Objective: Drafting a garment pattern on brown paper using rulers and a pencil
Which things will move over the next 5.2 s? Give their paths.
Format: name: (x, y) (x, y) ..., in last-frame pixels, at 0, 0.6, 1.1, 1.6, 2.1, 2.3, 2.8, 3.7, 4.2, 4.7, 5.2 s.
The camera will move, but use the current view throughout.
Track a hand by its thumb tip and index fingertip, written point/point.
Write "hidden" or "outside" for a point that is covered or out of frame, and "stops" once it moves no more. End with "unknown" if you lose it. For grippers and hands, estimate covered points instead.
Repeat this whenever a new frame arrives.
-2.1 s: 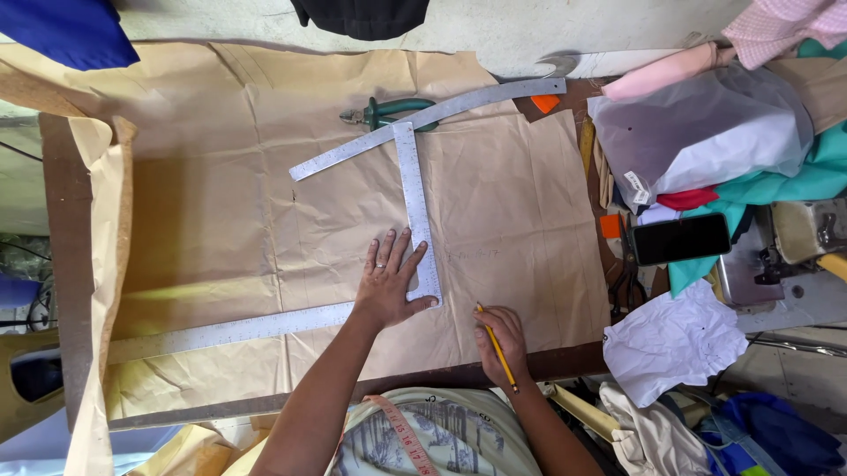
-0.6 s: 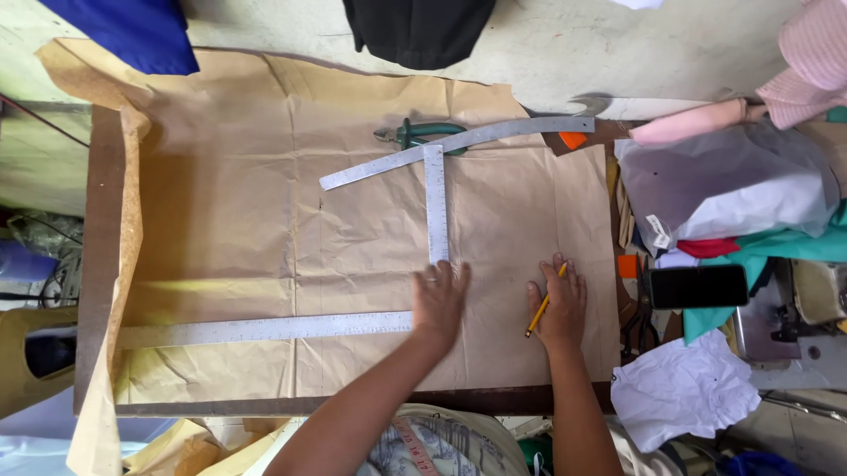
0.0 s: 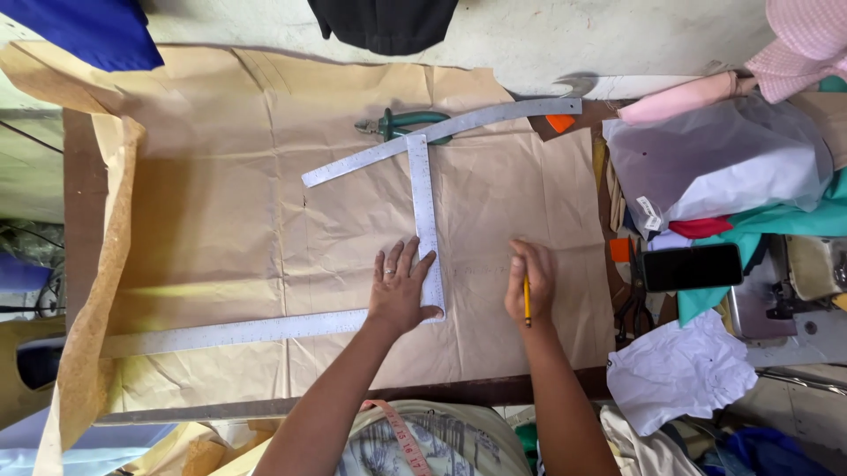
yellow pencil: (527, 294) (468, 200) (467, 199) (465, 214) (603, 336) (602, 261) (597, 213) (450, 154) (468, 130) (451, 221) (438, 213)
metal L-square ruler: (324, 324) (327, 315) (331, 313) (326, 322) (282, 345) (281, 346) (263, 360) stops
wooden ruler: (598, 161) (598, 161) (598, 161) (598, 161) (598, 161) (598, 161) (595, 174) (411, 268) (417, 234) (415, 222) hidden
curved metal ruler: (439, 130) (439, 130) (439, 130) (439, 130) (439, 130) (439, 130) (439, 130) (435, 146) (462, 135) stops
left hand: (441, 315)/(432, 253) (443, 314)/(428, 236) (445, 313)/(429, 235) (442, 318)/(427, 237) (382, 360)/(372, 297) (394, 368)/(388, 311) (351, 381)/(354, 332) (419, 246)/(417, 219) (428, 253)/(413, 198) (427, 243)/(416, 188) unknown
right hand: (514, 256)/(509, 239) (449, 195)/(446, 187) (449, 190)/(447, 186) (458, 194)/(456, 192) (587, 314)/(594, 309) (596, 247)/(600, 240) (591, 214)/(595, 207) (432, 173)/(441, 156) (448, 148)/(460, 129) (448, 226)/(449, 203) (434, 222)/(435, 207)

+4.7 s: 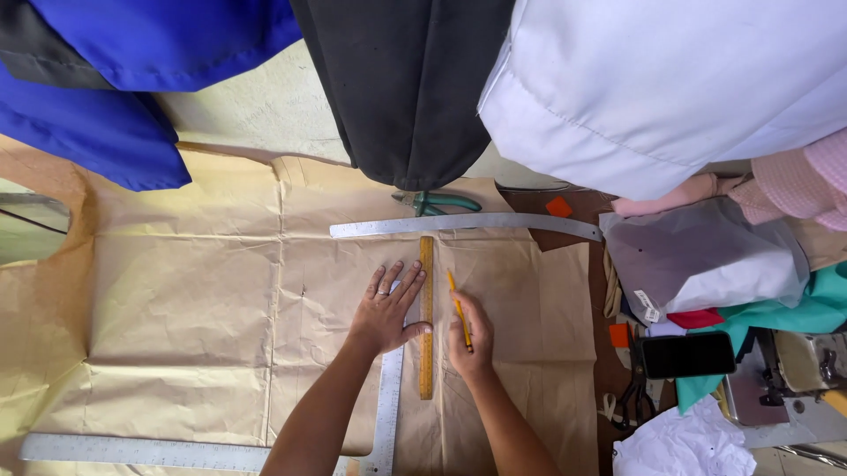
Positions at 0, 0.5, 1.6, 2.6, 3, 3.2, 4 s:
yellow pencil: (459, 311) (446, 303) (474, 400) (481, 309) (465, 279) (463, 278) (492, 393)
wooden ruler: (426, 317) hidden (418, 343) (427, 338) (426, 336) stops
right hand: (455, 315)/(457, 293) (442, 310)/(443, 297) (473, 401)/(466, 383) (471, 296)/(471, 287) (455, 270)/(455, 265) (454, 268)/(453, 263) (482, 379)/(480, 364)

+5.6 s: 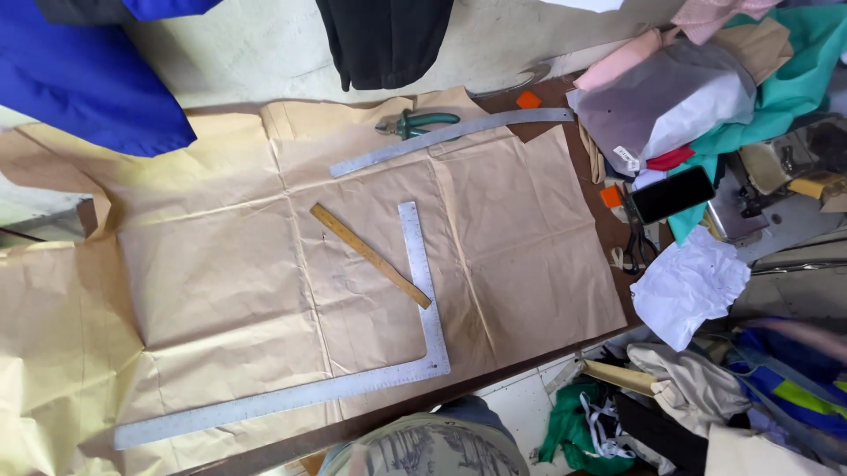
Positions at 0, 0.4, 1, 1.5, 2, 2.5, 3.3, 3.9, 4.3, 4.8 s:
yellow pencil: hidden hidden (493, 338) (494, 324) (494, 321) (495, 336) (498, 334) (499, 332) (497, 331) (504, 320)
pink measuring tape: hidden (715, 394) (460, 279) (463, 276) (464, 278) (463, 288) (463, 286) (463, 286) (463, 288) (466, 296)
right hand: (838, 379)/(838, 384) (735, 359)/(732, 345) (483, 337)/(483, 336) (475, 326)/(478, 325) (474, 327)/(477, 321) (472, 337)/(487, 337) (473, 334)/(491, 343) (473, 334)/(492, 341) (472, 335)/(489, 335) (487, 315)/(491, 314)

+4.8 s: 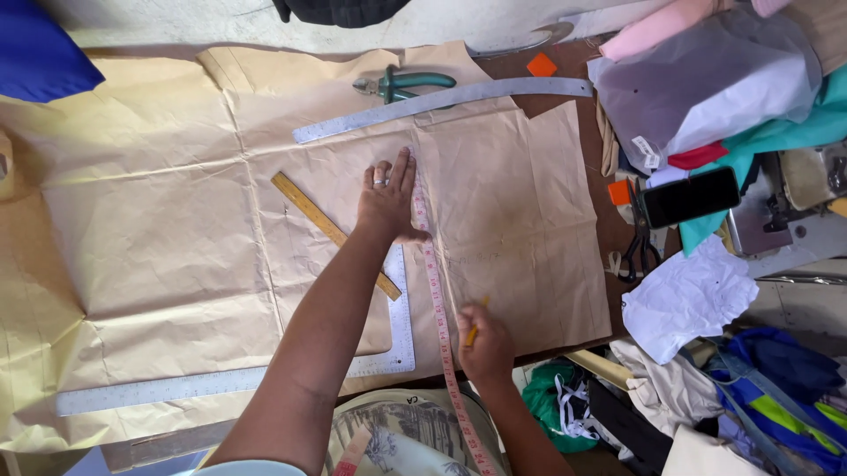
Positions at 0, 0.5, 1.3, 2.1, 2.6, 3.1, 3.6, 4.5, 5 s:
yellow pencil: (475, 324) (474, 246) (459, 309) (610, 328) (558, 337) (594, 358) (593, 335) (603, 334) (606, 333)
metal L-square ruler: (267, 377) (267, 377) (267, 377) (317, 375) (325, 339) (429, 280) (455, 247) (461, 241) (472, 242)
pink measuring tape: (437, 294) (433, 280) (437, 302) (565, 355) (537, 405) hidden hidden hidden hidden
left hand: (430, 243)/(410, 162) (427, 250)/(410, 161) (425, 262)/(424, 234) (321, 383)/(314, 357) (317, 357)/(316, 331) (411, 284)/(420, 258) (393, 296)/(371, 259) (399, 294)/(376, 254) (372, 297)/(347, 259)
right hand: (457, 317)/(462, 315) (452, 239)/(448, 232) (442, 287)/(438, 276) (587, 318)/(599, 307) (542, 332)/(552, 314) (561, 340)/(591, 314) (567, 325)/(593, 308) (571, 320)/(594, 313) (576, 317)/(596, 313)

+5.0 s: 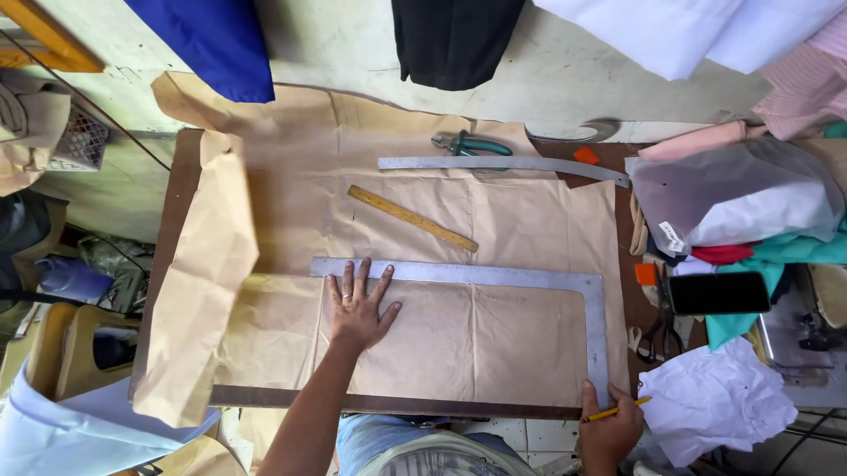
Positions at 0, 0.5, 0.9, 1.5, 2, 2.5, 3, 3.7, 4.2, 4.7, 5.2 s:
yellow pencil: (615, 410) (614, 411) (615, 413) (609, 424) (613, 428) (611, 445) (613, 450) (602, 455) (610, 446) (597, 443) (603, 447)
left hand: (400, 302)/(389, 266) (394, 304)/(377, 265) (395, 302)/(378, 264) (395, 304)/(375, 265) (395, 304)/(373, 265) (449, 307)/(441, 269) stops
right hand: (587, 385)/(608, 388) (585, 386)/(607, 390) (583, 389)/(606, 391) (589, 402)/(613, 394) (593, 406)/(612, 398) (591, 427)/(612, 411) stops

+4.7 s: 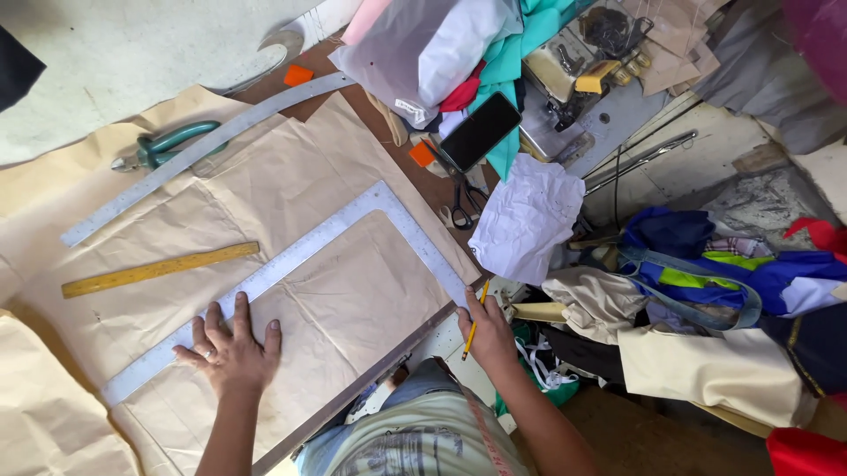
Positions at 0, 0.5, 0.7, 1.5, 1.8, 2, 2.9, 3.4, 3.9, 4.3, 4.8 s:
yellow pencil: (475, 320) (480, 320) (483, 319) (483, 318) (308, 302) (148, 336) (345, 187) (387, 225) (402, 275) (327, 301) (403, 252)
metal L-square ruler: (291, 258) (293, 257) (297, 256) (295, 258) (286, 262) (284, 262) (272, 266) (280, 267) (271, 292) (199, 333) (292, 250)
large brown paper sheet: (146, 315) (146, 315) (146, 315) (146, 315) (146, 315) (146, 315) (146, 315) (146, 315) (98, 362) (104, 361) (111, 385)
left hand: (273, 320)/(241, 295) (273, 322)/(242, 295) (273, 322)/(242, 294) (269, 325)/(241, 296) (267, 332)/(241, 301) (261, 344)/(239, 318) (259, 334)/(241, 298) (248, 357)/(217, 330) outside outside outside
right hand: (460, 312)/(469, 288) (463, 312)/(470, 288) (466, 312)/(471, 289) (463, 313)/(473, 291) (288, 307)/(286, 303) (141, 335)/(141, 341) (337, 194)/(343, 193) (367, 232)/(378, 233) (382, 306)/(389, 270) (311, 325)/(318, 301) (380, 270)/(390, 245)

